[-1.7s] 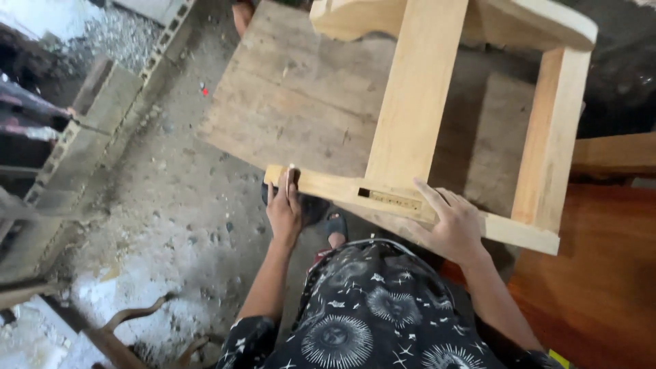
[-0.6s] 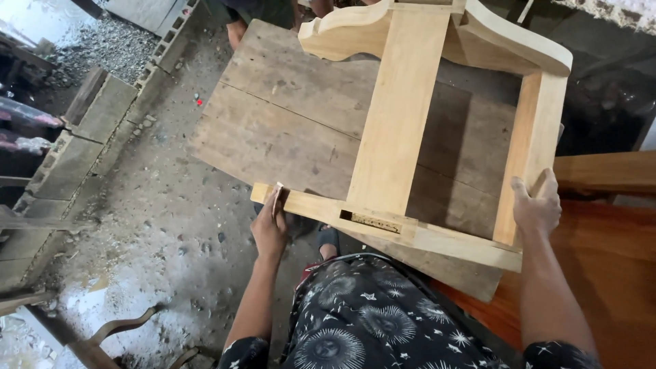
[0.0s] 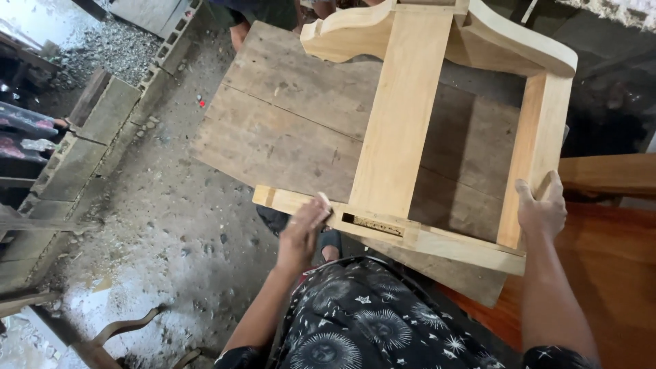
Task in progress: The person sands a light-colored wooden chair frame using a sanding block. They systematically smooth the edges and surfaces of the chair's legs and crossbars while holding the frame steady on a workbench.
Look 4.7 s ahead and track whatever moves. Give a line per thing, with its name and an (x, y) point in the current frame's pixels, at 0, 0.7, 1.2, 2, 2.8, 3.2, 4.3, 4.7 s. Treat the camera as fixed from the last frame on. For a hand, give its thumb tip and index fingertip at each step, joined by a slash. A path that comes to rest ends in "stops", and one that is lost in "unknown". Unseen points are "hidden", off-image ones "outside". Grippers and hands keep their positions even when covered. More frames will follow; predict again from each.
small reddish-brown sanding block: (322, 204) (294, 190) (310, 201) (310, 191) (288, 197) (323, 201) (303, 194) (310, 196)
left hand: (314, 217)/(318, 204) (289, 198)/(286, 191) (307, 222)/(312, 203) (311, 210)/(309, 192) (291, 215)/(294, 195) (322, 222)/(321, 205) (296, 208)/(302, 192) (313, 213)/(313, 196)

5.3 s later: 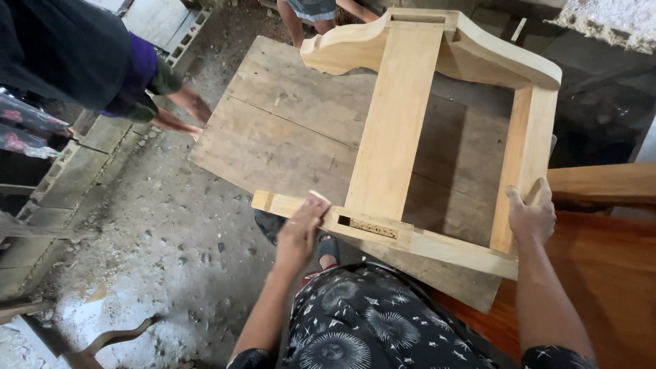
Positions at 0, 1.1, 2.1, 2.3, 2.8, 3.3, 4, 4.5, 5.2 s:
small reddish-brown sanding block: (318, 202) (284, 198) (277, 187) (306, 203) (297, 198) (274, 188) (301, 198) (280, 196) (298, 196)
left hand: (313, 215)/(320, 203) (290, 211)/(297, 193) (276, 197)/(281, 177) (299, 214)/(308, 194) (295, 212)/(299, 194) (276, 199)/(278, 180) (304, 211)/(302, 198) (285, 209)/(282, 192) (296, 213)/(297, 191)

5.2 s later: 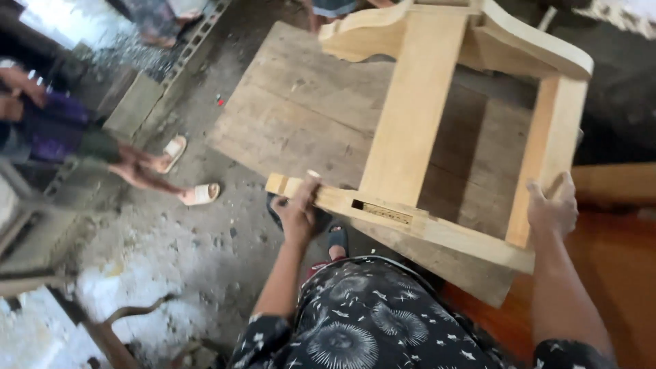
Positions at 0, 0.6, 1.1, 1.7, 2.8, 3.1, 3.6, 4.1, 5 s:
small reddish-brown sanding block: (311, 181) (291, 180) (325, 187) (284, 193) (285, 179) (280, 174) (277, 190) (277, 181) (279, 176)
left hand: (308, 199)/(310, 177) (294, 195)/(294, 180) (315, 204)/(319, 184) (277, 213)/(280, 195) (288, 187)/(286, 198) (283, 179)/(285, 182) (277, 197)/(283, 198) (278, 186)/(282, 171) (281, 184)/(279, 167)
right hand: (532, 181)/(565, 176) (530, 182)/(564, 178) (531, 181)/(564, 175) (509, 199)/(534, 188) (406, 188)/(423, 162) (409, 189)/(424, 162) (388, 195)/(416, 156) (362, 208)/(402, 156) (362, 209)/(403, 156)

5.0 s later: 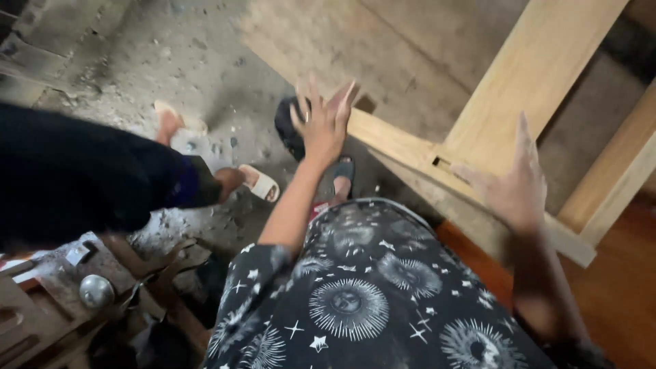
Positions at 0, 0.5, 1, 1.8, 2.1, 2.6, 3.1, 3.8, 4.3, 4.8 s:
small reddish-brown sanding block: (341, 99) (339, 102) (328, 126) (344, 95) (339, 105) (321, 111) (321, 94) (320, 113) (327, 91) (326, 113)
left hand: (345, 110)/(342, 86) (339, 115)/(345, 95) (334, 130)/(334, 114) (344, 106)/(344, 86) (341, 110)/(338, 87) (317, 122)/(330, 102) (324, 114)/(336, 95) (322, 121)/(337, 102) (333, 107)/(347, 89) (325, 122)/(335, 102)

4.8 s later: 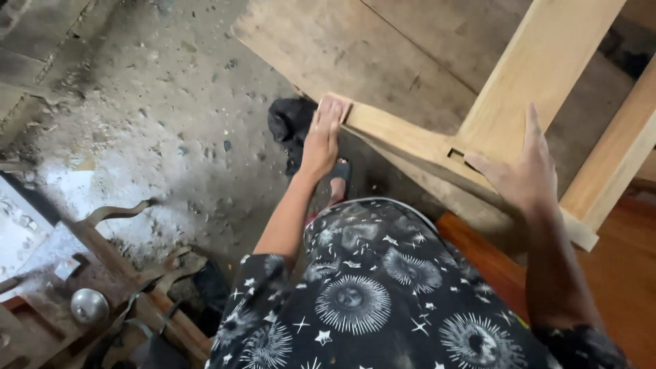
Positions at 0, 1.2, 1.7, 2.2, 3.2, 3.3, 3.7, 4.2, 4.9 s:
small reddish-brown sanding block: (334, 110) (327, 92) (336, 82) (333, 95) (333, 100) (337, 88) (325, 112) (329, 95) (331, 93)
left hand: (334, 119)/(343, 98) (330, 107)/(341, 87) (337, 97)/(347, 79) (333, 109)/(342, 91) (333, 110)/(347, 90) (340, 96)/(351, 82) (329, 125)/(333, 106) (330, 109)/(342, 89) (331, 103)/(340, 84)

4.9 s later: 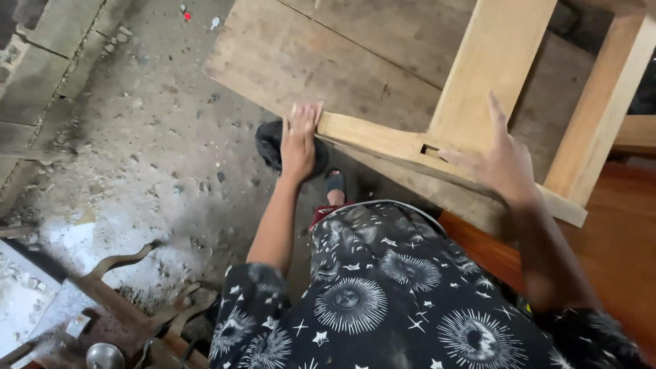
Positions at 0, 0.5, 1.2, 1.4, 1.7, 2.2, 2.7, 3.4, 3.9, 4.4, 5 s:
small reddish-brown sanding block: (306, 116) (310, 127) (312, 124) (312, 110) (314, 107) (311, 120) (313, 107) (307, 115) (312, 100) (312, 120) (313, 98)
left hand: (309, 126)/(314, 107) (315, 137)/(318, 113) (314, 133)/(318, 115) (315, 121)/(323, 105) (317, 110)/(324, 95) (314, 130)/(317, 112) (314, 116)/(320, 100) (311, 123)/(316, 107) (316, 106)/(325, 94) (310, 125)/(319, 108) (315, 113)/(322, 95)

